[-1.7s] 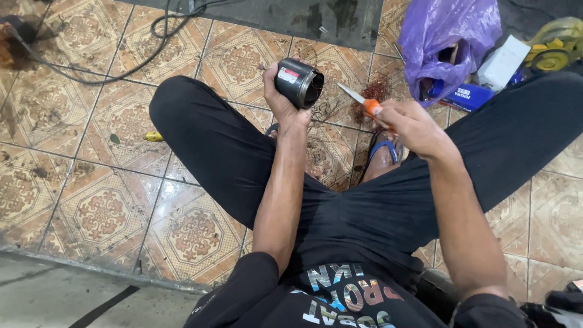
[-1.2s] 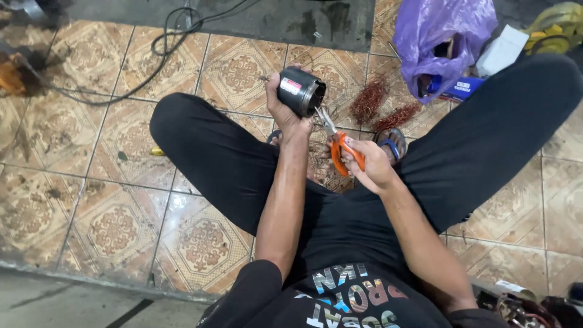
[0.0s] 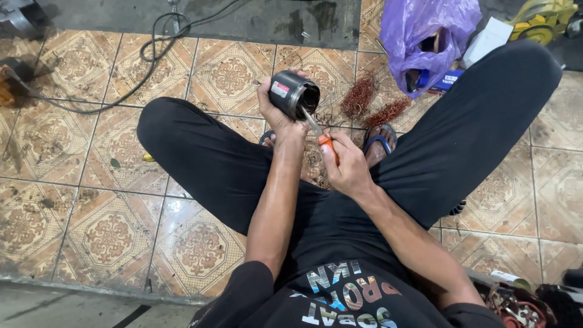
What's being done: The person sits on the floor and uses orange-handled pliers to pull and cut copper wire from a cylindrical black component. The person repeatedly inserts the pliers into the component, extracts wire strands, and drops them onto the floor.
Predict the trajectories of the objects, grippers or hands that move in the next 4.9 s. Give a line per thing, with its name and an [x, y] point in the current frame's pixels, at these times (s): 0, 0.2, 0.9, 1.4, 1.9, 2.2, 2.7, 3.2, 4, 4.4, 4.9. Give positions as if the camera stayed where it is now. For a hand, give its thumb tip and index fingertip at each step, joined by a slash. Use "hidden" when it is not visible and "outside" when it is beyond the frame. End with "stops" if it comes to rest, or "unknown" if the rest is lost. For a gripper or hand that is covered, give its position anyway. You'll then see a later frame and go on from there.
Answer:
black cylindrical motor housing: [293, 94] [286, 93] [288, 93] [298, 95] [327, 108] [330, 107] [324, 113] [337, 121] [347, 112] [345, 110] [353, 108]
orange-handled pliers: [323, 139] [319, 142] [337, 135] [333, 137] [347, 133] [348, 136] [406, 111] [373, 97] [400, 32] [409, 36] [418, 33]
thin copper wire strands: hidden hidden hidden hidden hidden hidden hidden hidden [352, 7] [369, 21] [379, 20]
left hand: [269, 76]/[288, 70] [261, 77]/[278, 69] [265, 76]/[287, 73] [280, 71]/[294, 74] [325, 83]/[325, 89] [329, 79]/[315, 72] [336, 95]/[325, 60] [357, 112]/[350, 67] [365, 112]/[348, 63] [362, 103]/[348, 79] [370, 118]/[362, 85]
right hand: [324, 146]/[324, 151] [322, 149]/[324, 164] [339, 142]/[340, 152] [333, 143]/[336, 147] [352, 134]/[349, 154] [348, 127]/[344, 145] [417, 110]/[413, 127] [379, 96]/[414, 97] [414, 27]/[404, 46] [425, 32]/[398, 39] [436, 27]/[435, 56]

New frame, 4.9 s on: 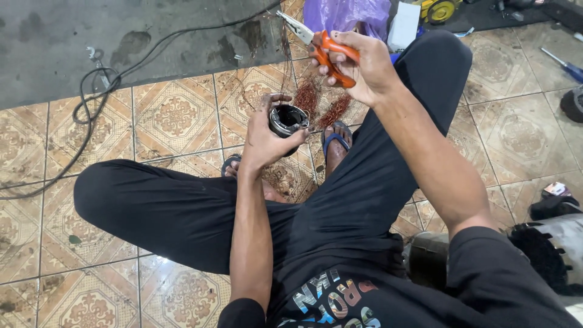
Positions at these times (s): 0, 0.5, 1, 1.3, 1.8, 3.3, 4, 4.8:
black cylindrical motor housing: [288, 125] [292, 122] [285, 119] [283, 118] [284, 118] [270, 117] [274, 118] [264, 117]
orange-handled pliers: [322, 44] [325, 44] [334, 42] [332, 44] [333, 44] [330, 53] [327, 58] [328, 58]
thin copper wire strands: [282, 41] [283, 38] [279, 29] [278, 32] [279, 32] [271, 36] [282, 48] [268, 36]
left hand: [306, 130]/[291, 101] [313, 134]/[286, 98] [305, 127]/[279, 96] [302, 128]/[276, 100] [305, 124]/[276, 103] [292, 121]/[265, 104] [298, 124]/[265, 99] [286, 120]/[259, 102]
right hand: [335, 35]/[343, 60] [339, 36]/[320, 45] [352, 39]/[360, 63] [346, 44]/[324, 53] [348, 42]/[348, 62] [348, 51]/[354, 76] [345, 58]/[329, 65] [344, 59]/[326, 60]

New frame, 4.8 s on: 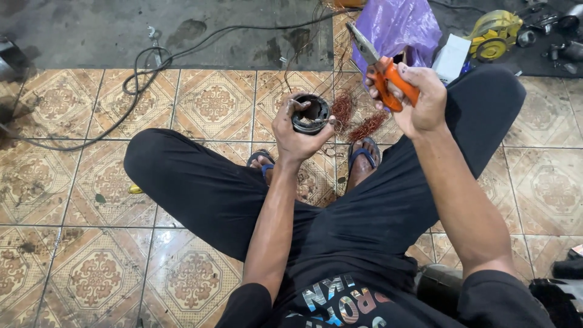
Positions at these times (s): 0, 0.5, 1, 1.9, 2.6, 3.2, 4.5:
black cylindrical motor housing: [310, 114] [296, 114] [275, 121] stops
orange-handled pliers: [384, 69] [365, 79] [346, 91] [357, 77] stops
thin copper wire strands: [328, 41] [326, 68] [315, 94] [299, 132] stops
left hand: [330, 121]/[307, 100] [319, 112]/[298, 111] [256, 98]/[264, 117] [251, 98]/[258, 130] [251, 102]/[260, 116] [252, 98]/[261, 118] [256, 103]/[266, 109]
right hand: [401, 72]/[381, 71] [380, 79]/[379, 93] [361, 89]/[362, 108] [370, 77]/[370, 90] [370, 78]/[370, 96] [362, 80]/[371, 103] [355, 80]/[368, 108]

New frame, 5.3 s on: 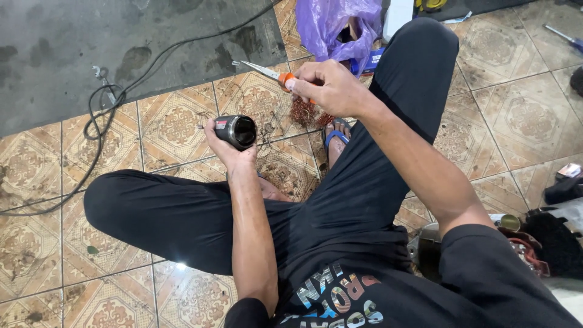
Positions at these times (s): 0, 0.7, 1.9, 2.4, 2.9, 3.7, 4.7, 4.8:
orange-handled pliers: [285, 80] [284, 84] [284, 90] [284, 92] [284, 97] [284, 104] stops
right hand: [288, 83]/[313, 102] [287, 86]/[307, 106] [293, 96]/[305, 110] [293, 98]/[304, 112] [290, 102]/[303, 114] [289, 108]/[304, 119] [291, 113]/[305, 121] [290, 114]/[304, 122]

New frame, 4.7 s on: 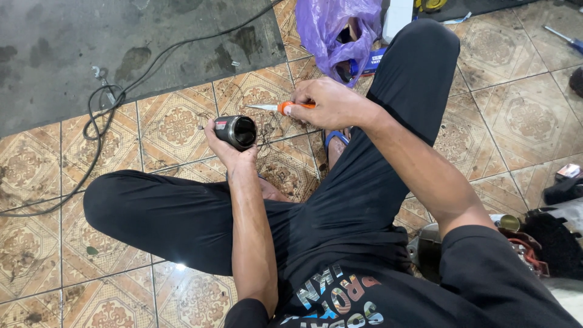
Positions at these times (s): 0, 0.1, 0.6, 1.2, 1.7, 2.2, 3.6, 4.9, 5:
orange-handled pliers: [284, 108] [284, 107] [285, 111] [285, 115] [285, 118] [284, 120] [286, 123] stops
right hand: [291, 113]/[305, 121] [290, 114]/[304, 122] [290, 115]/[306, 122] [290, 120]/[308, 122] [290, 122]/[310, 124] [290, 124]/[310, 125] [291, 125]/[312, 127] stops

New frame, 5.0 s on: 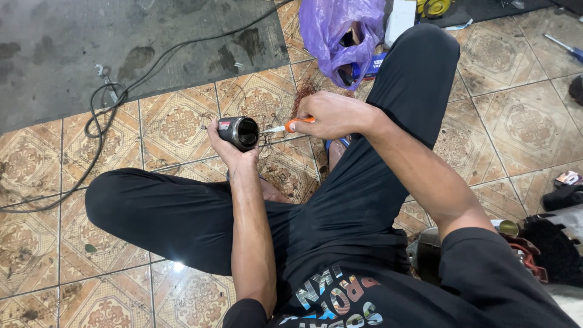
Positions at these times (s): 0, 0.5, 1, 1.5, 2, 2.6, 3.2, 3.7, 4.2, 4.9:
orange-handled pliers: [291, 126] [291, 126] [291, 126] [277, 128] [271, 135] [273, 138] [272, 139] stops
right hand: [294, 129]/[317, 131] [295, 129]/[318, 130] [296, 129]/[315, 131] [280, 121]/[294, 144] [267, 127]/[281, 140] [280, 136]/[287, 146] [278, 138]/[291, 151] [276, 139]/[289, 152] [268, 139]/[283, 154] [276, 143]/[289, 156]

